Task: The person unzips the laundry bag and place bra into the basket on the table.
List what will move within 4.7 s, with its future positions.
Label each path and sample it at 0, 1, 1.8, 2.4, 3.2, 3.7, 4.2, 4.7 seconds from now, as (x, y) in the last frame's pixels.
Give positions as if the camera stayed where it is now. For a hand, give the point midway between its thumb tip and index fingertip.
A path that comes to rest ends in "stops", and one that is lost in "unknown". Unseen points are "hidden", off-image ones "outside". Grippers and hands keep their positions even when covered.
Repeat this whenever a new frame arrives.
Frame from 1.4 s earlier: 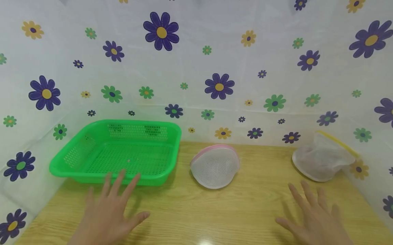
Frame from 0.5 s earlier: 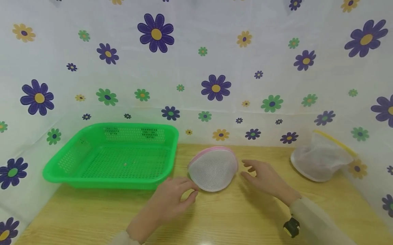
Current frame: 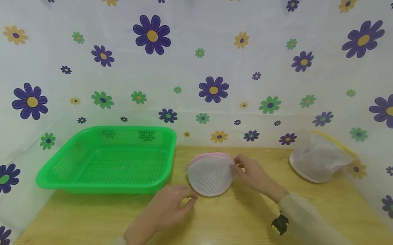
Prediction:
white mesh laundry bag with pink zipper: (211, 175) (206, 182) (208, 181) (208, 181) (208, 182) (212, 178) (215, 177) (215, 177)
left hand: (191, 195) (207, 186) (210, 183) (212, 184) (210, 187) (202, 184) (208, 193) (203, 193)
right hand: (224, 163) (216, 177) (219, 194) (219, 193) (220, 190) (214, 196) (215, 197) (214, 193)

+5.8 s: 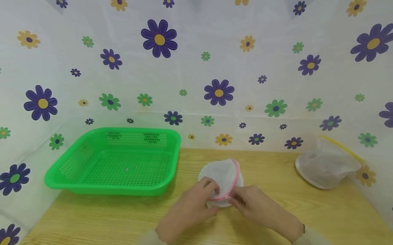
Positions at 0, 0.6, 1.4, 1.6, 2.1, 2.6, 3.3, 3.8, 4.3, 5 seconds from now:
right hand: (221, 196) (220, 194) (225, 195) (225, 195) (225, 192) (226, 192) (227, 192) (227, 191) (229, 189) (227, 193)

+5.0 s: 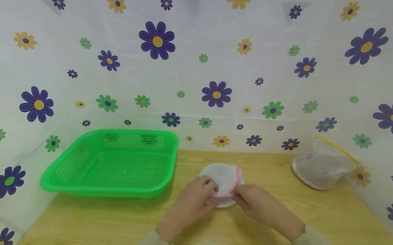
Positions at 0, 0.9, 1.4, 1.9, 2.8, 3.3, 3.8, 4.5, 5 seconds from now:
left hand: (210, 193) (223, 185) (228, 188) (229, 192) (227, 193) (227, 193) (228, 193) (226, 193) (223, 196)
right hand: (225, 194) (231, 202) (232, 206) (235, 205) (238, 202) (239, 201) (239, 199) (242, 195) (241, 195)

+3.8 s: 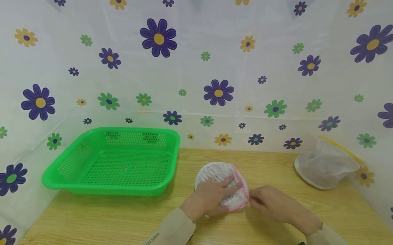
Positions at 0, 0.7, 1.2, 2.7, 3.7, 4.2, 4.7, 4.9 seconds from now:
left hand: (229, 192) (228, 192) (224, 195) (214, 191) (213, 194) stops
right hand: (241, 198) (243, 194) (243, 194) (230, 186) (232, 185) stops

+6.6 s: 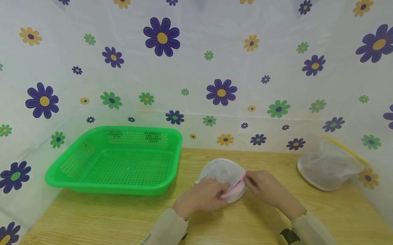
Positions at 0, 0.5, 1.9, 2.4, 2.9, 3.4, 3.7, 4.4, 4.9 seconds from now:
left hand: (212, 194) (212, 194) (213, 195) (213, 195) (212, 195) (212, 195) (212, 195) (215, 197) (229, 194)

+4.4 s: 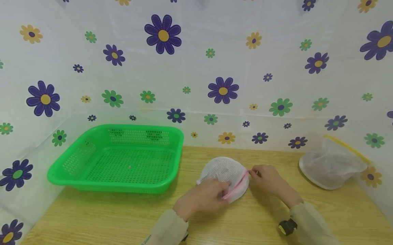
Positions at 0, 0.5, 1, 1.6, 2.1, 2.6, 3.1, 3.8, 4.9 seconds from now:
white mesh laundry bag with pink zipper: (224, 178) (228, 183) (234, 188) (242, 187) (243, 188) (242, 189) (240, 187) stops
left hand: (216, 196) (231, 193) (233, 184) (211, 175) (200, 178) (201, 175) (219, 182) (214, 186) (213, 186)
right hand: (241, 172) (242, 174) (238, 178) (253, 177) (261, 178) (262, 170) (250, 174) (248, 175) (240, 191)

